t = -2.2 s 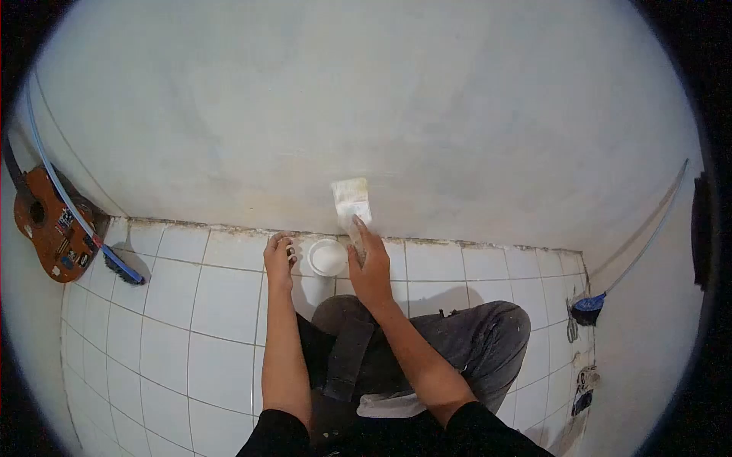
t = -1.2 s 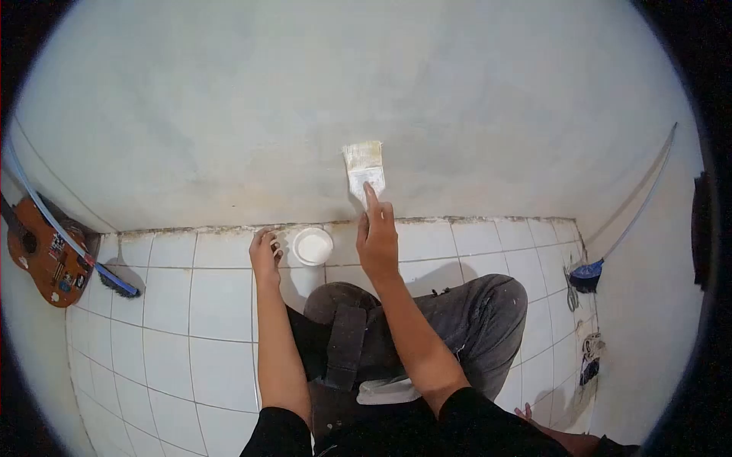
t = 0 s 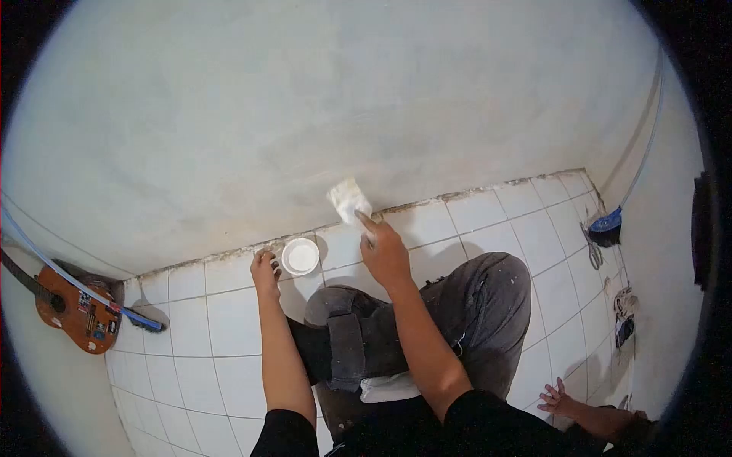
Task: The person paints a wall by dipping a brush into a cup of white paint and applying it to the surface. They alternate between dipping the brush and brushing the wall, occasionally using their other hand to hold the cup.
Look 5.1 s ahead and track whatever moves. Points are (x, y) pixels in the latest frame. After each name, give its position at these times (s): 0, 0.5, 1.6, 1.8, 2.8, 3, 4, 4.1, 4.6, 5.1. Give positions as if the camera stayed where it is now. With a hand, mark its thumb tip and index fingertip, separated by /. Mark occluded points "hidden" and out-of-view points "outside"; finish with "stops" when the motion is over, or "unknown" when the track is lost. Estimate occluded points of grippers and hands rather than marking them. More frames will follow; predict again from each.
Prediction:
white paintbrush with orange-tipped handle: (353, 209) (358, 189) (357, 197) (345, 216) (335, 205) (332, 206) (299, 209) (307, 206) (351, 190) (399, 177)
right hand: (366, 238)/(361, 211) (366, 222)/(364, 194) (364, 210)/(357, 219) (357, 228)/(351, 240) (341, 214)/(335, 227) (339, 216)/(332, 228) (308, 220)/(304, 228) (315, 216)/(312, 224) (357, 201)/(349, 203) (396, 188)/(399, 183)

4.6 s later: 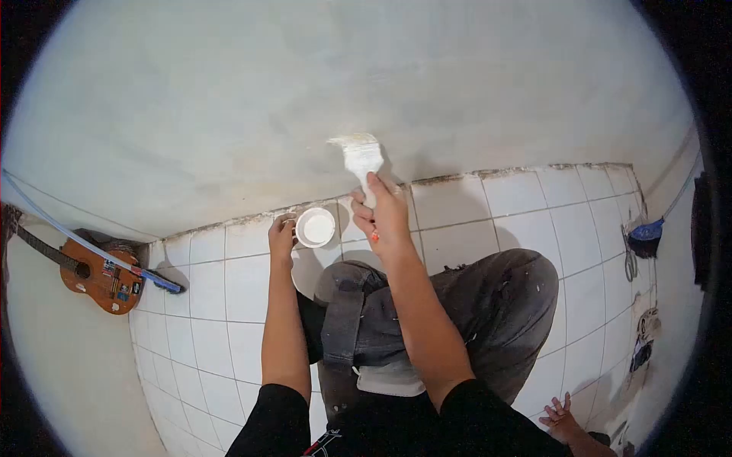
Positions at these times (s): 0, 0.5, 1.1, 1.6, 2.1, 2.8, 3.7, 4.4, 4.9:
white paintbrush with orange-tipped handle: (364, 161) (422, 149) (354, 176) (423, 150) (439, 147) (420, 151) (455, 154) (494, 147) (452, 194)
right hand: (369, 175)/(362, 176) (416, 163)/(423, 155) (366, 189)/(370, 183) (425, 165)/(424, 158) (441, 162)/(437, 154) (422, 167)/(422, 157) (463, 177)/(456, 182) (513, 175)/(522, 153) (496, 220)/(462, 202)

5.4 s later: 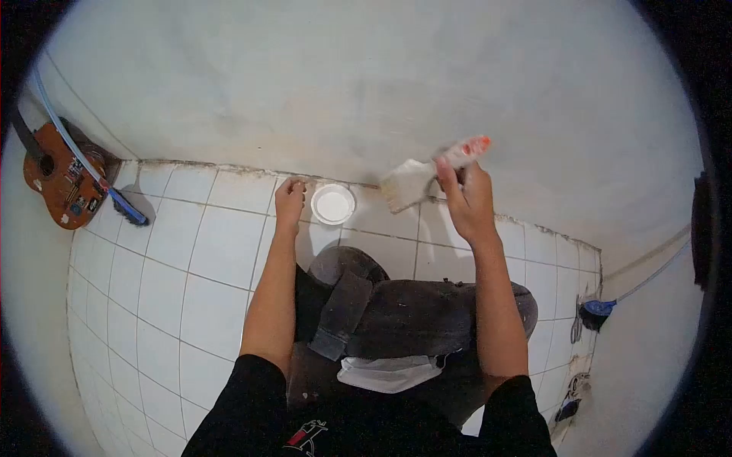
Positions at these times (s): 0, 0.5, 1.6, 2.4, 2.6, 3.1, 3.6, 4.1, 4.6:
white paintbrush with orange-tipped handle: (426, 174) (351, 169) (339, 182) (339, 185) (340, 184) (366, 171) (508, 141) (613, 238) (562, 217)
right hand: (440, 161)/(444, 165) (352, 157)/(360, 155) (335, 176)/(348, 162) (335, 180)/(346, 166) (336, 178)/(348, 166) (395, 147)/(386, 157) (555, 171)/(536, 152) (613, 256)/(617, 235) (559, 236)/(560, 238)

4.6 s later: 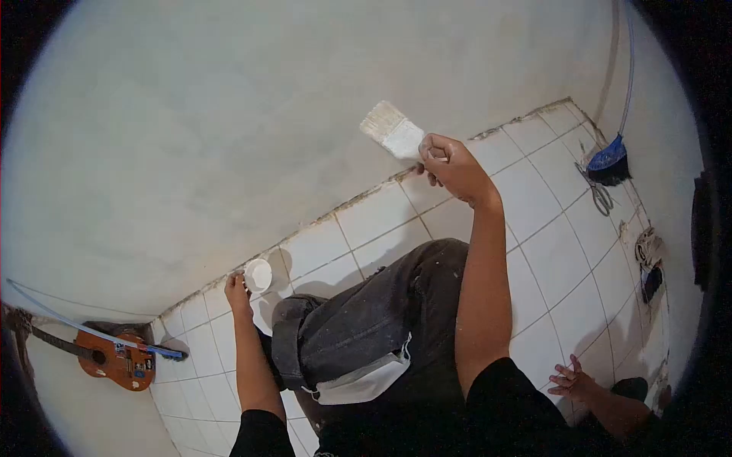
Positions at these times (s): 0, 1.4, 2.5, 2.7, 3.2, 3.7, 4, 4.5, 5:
white paintbrush with orange-tipped handle: (404, 139) (375, 127) (377, 145) (379, 108) (375, 143) (372, 142) (367, 129) (366, 133) (351, 125)
left hand: (240, 274)/(242, 271) (226, 276)/(225, 272) stops
right hand: (422, 159)/(425, 160) (383, 150)/(393, 147) (384, 167)/(392, 159) (386, 139)/(393, 133) (378, 164)/(386, 157) (376, 165)/(381, 160) (373, 153)/(380, 147) (375, 159)/(381, 153) (365, 157)/(373, 153)

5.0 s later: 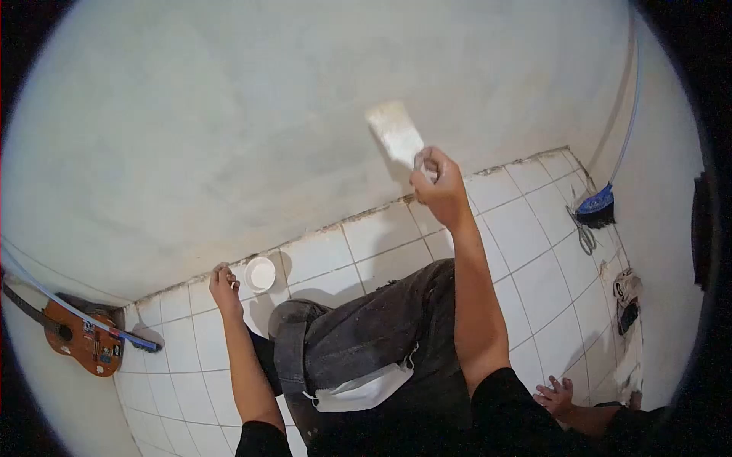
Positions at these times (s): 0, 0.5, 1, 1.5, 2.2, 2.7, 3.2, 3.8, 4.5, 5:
white paintbrush with orange-tipped handle: (403, 142) (388, 188) (314, 230) (240, 247) (244, 257) (249, 251) (259, 226) (448, 188) (419, 145) (396, 136)
left hand: (227, 268)/(226, 264) (224, 269)/(224, 264) (225, 271)/(229, 267) (231, 269)/(234, 266) (230, 265)/(233, 262) (231, 267)/(233, 264) (233, 271)/(237, 269) stops
right hand: (411, 173)/(417, 170) (400, 199)/(400, 194) (322, 237)/(315, 230) (233, 246)/(247, 242) (237, 263)/(254, 256) (242, 248)/(254, 245) (275, 201)/(271, 208) (465, 203)/(452, 183) (422, 164)/(420, 169) (403, 154)/(403, 160)

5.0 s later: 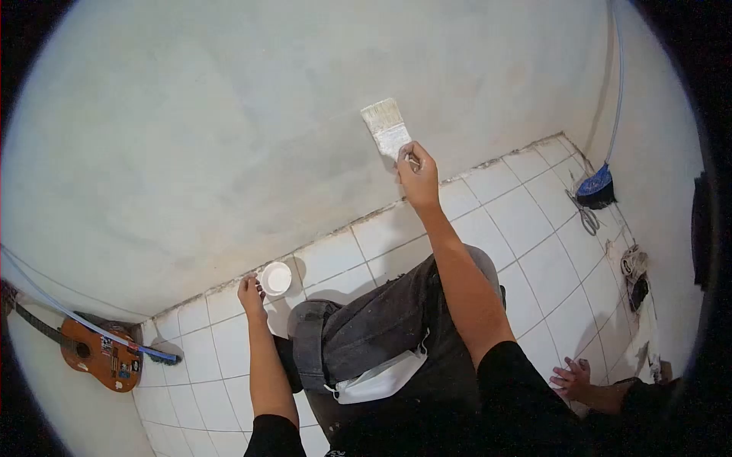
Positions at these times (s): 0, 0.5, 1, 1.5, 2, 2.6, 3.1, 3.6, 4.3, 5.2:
white paintbrush with orange-tipped handle: (392, 137) (395, 150) (390, 143) (399, 180) (399, 180) (394, 164) (391, 166) (396, 150) (399, 158) (406, 163)
right hand: (400, 153)/(401, 158) (401, 169)/(406, 168) (396, 164)/(400, 160) (402, 193)/(406, 190) (404, 191)/(407, 190) (403, 185)/(402, 180) (396, 181)/(397, 177) (400, 171)/(403, 165) (402, 173)/(409, 171) (413, 183)/(417, 177)

